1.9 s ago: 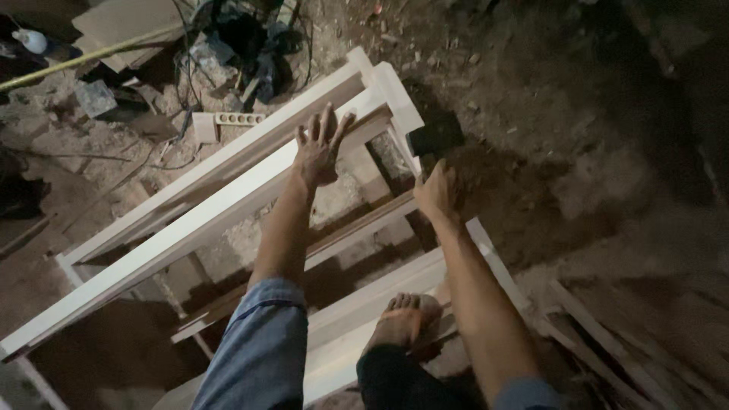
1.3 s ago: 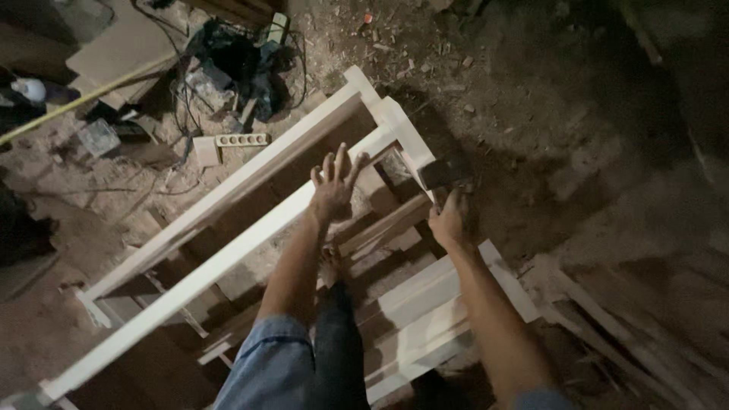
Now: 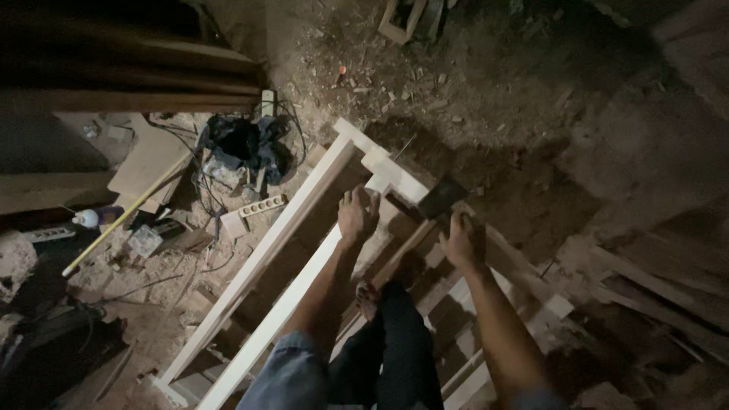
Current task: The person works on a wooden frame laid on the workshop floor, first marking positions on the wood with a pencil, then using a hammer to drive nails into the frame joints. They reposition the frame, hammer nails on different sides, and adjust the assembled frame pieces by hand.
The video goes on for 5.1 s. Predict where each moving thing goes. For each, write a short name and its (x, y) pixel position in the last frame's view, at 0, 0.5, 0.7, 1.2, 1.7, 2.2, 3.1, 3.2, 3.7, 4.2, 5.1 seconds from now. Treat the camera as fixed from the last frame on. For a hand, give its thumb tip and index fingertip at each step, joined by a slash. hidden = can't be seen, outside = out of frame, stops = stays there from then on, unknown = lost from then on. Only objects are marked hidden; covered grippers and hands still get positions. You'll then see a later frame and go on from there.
hatchet with dark steel head: (445, 207) (443, 212) (443, 210) (443, 211) (448, 209) (433, 197) (473, 163) (459, 159) (437, 171) (424, 186) (427, 196)
pale wooden frame: (387, 279) (399, 280) (396, 278) (412, 272) (415, 272) (416, 279) (428, 279) (432, 284) (429, 284) (431, 283) (432, 278)
left hand: (384, 189)/(361, 174) (387, 170)/(376, 174) (386, 171)/(376, 173) (386, 172)/(378, 176) (377, 181)/(382, 174) (370, 164)/(372, 156) (441, 243)/(461, 228) (463, 249)/(482, 234) (461, 242)/(476, 229) (463, 240)/(477, 229) (465, 244)/(477, 236)
right hand: (440, 228)/(454, 210) (437, 232)/(452, 213) (438, 232)/(450, 219) (442, 233)/(456, 230) (446, 233)/(459, 226) (426, 220)/(445, 205) (477, 192)/(480, 190) (469, 185)/(471, 183) (442, 190)/(445, 196) (427, 205)/(439, 188) (436, 196)/(432, 178)

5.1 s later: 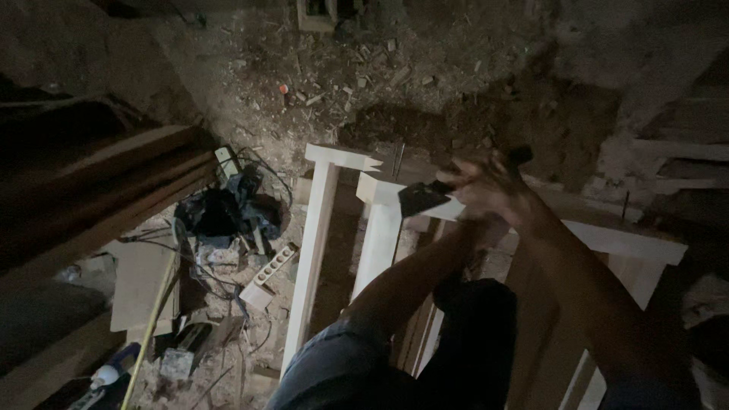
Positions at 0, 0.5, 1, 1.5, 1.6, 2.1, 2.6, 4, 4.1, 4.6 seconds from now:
hatchet with dark steel head: (444, 189) (450, 198) (439, 199) (440, 195) (440, 181) hidden hidden (423, 163) (459, 112) (412, 172)
left hand: (515, 224)/(524, 208) (513, 230)/(522, 217) (498, 237)/(506, 226) (509, 223)/(517, 214) (511, 222)/(519, 213) (521, 215)/(533, 202) (518, 219)/(528, 206) (522, 216)/(533, 199) (519, 217)/(530, 201) (518, 222)/(527, 205)
right hand: (454, 185)/(440, 166) (460, 205)/(452, 186) (451, 223)/(444, 180) (450, 196)/(446, 176) (459, 192)/(458, 168) (541, 17)/outside (560, 35)/outside (462, 199)/(460, 164) (507, 159)/(511, 123) (462, 212)/(461, 182)

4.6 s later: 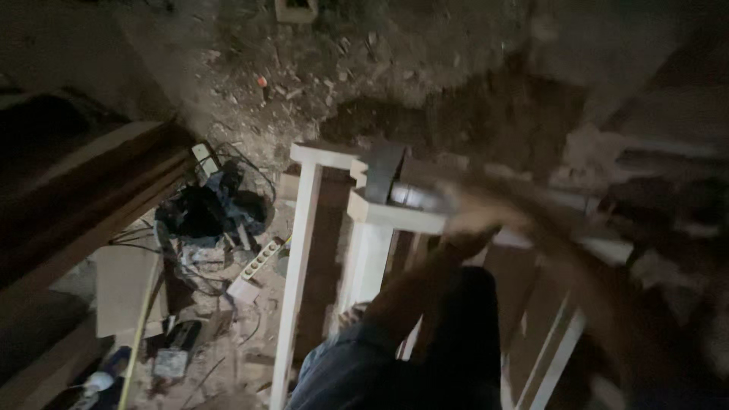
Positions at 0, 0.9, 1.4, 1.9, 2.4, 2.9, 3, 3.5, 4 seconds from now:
hatchet with dark steel head: (401, 187) (391, 193) (558, 289) (556, 337) (576, 305) (578, 269) (580, 269) (465, 236) (463, 221)
pale wooden frame: (469, 285) (469, 281) (463, 300) (445, 296) (460, 269) (478, 248) (463, 245) (497, 243) (502, 245)
left hand: (497, 228)/(504, 212) (485, 239)/(491, 216) (356, 295)/(341, 273) (339, 360)/(330, 349) (350, 332)/(344, 327) (324, 290)/(324, 276) (331, 254)/(336, 236) (364, 122)/(377, 138) (374, 104)/(396, 109)
right hand: (448, 226)/(447, 196) (422, 243)/(423, 209) (529, 291)/(539, 286) (535, 336)/(546, 341) (550, 304)/(560, 304) (554, 278)/(568, 273) (555, 275)/(571, 271) (449, 260)/(456, 246) (440, 225)/(435, 225)

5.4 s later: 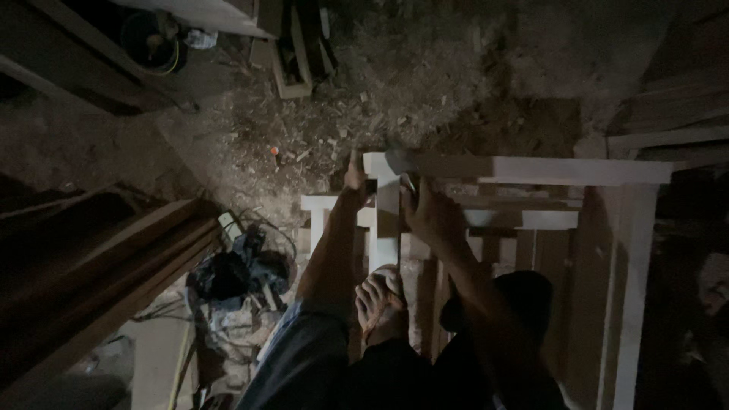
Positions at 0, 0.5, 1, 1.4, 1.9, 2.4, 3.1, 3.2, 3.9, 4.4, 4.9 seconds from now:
hatchet with dark steel head: (404, 173) (407, 174) (480, 181) (471, 187) (417, 188) (402, 184) (476, 175) (479, 178) (447, 231) (418, 223) (480, 251)
pale wooden frame: (507, 251) (505, 250) (507, 262) (505, 263) (515, 261) (514, 256) (497, 269) (491, 273) (490, 289) stops
left hand: (355, 137)/(379, 144) (356, 137)/(383, 144) (354, 143)/(380, 147) (357, 142)/(372, 144) (354, 145)/(378, 149) (355, 142)/(380, 144) (391, 226)/(387, 216) (392, 235)/(388, 232) stops
right hand: (403, 191)/(420, 185) (410, 194)/(426, 187) (470, 202)/(483, 196) (464, 204)/(479, 200) (421, 200)/(433, 200) (408, 198)/(426, 185) (468, 200)/(472, 194) (468, 201)/(473, 197) (433, 224)/(423, 243) (400, 221)/(396, 227) (450, 261)/(454, 266)

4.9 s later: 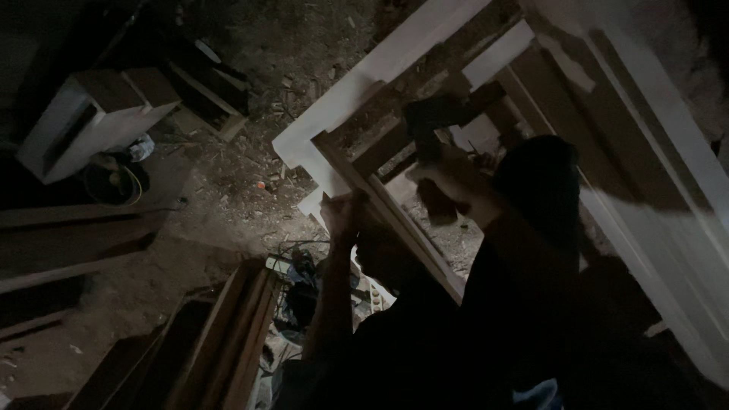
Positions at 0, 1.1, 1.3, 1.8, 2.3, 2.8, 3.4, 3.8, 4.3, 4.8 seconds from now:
hatchet with dark steel head: (431, 139) (434, 115) (431, 116) (314, 135) (324, 118) (316, 117) (310, 126) (317, 112) (305, 129) outside
pale wooden frame: (478, 159) (466, 113) (468, 113) (461, 106) (458, 114) (484, 130) (479, 124) (484, 132) (483, 133) (467, 115)
left hand: (359, 186)/(358, 187) (278, 139)/(294, 115) (279, 141)/(296, 119) (258, 137)/(289, 115) (257, 139)/(291, 116) (251, 131)/(278, 110) (264, 146)/(282, 129) (354, 172)/(338, 164) (353, 170)/(349, 169) (361, 176)/(342, 165)
right hand: (410, 171)/(419, 172) (427, 165)/(434, 154) (424, 164)/(430, 153) (334, 152)/(343, 135) (343, 138)/(351, 122) (343, 137)/(349, 122) (338, 140)/(342, 119) (346, 128)/(346, 104) (331, 138)/(320, 107) (322, 54)/(320, 18)

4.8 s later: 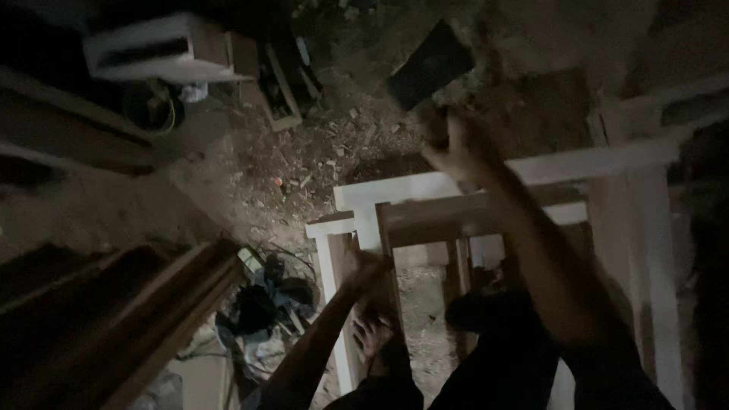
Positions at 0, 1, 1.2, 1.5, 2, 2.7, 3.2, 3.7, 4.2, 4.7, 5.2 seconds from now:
hatchet with dark steel head: (433, 80) hidden hidden hidden (381, 68) (394, 43) (404, 24) (377, 81) (371, 176) (366, 163) (352, 149)
pale wooden frame: (507, 256) (471, 235) (468, 241) (476, 247) (469, 246) (470, 244) (469, 251) (472, 253) (470, 252) (476, 252) (488, 256)
left hand: (393, 252)/(379, 230) (397, 264)/(356, 226) (400, 265)/(359, 229) (402, 266)/(363, 230) (401, 265)/(356, 224) (394, 257)/(348, 222) (396, 262)/(353, 224) (393, 257)/(351, 222) (389, 251)/(344, 218) (387, 251)/(347, 209) (390, 252)/(350, 212)
right hand: (424, 149)/(437, 121) (455, 10)/outside (380, 91)/(379, 57) (432, 59)/(427, 31) (440, 78)/(433, 54) (416, 45)/(414, 17) (415, 98)/(413, 81) (406, 162)/(408, 145) (398, 195)/(398, 174) (410, 177)/(404, 158) (400, 169)/(386, 142)

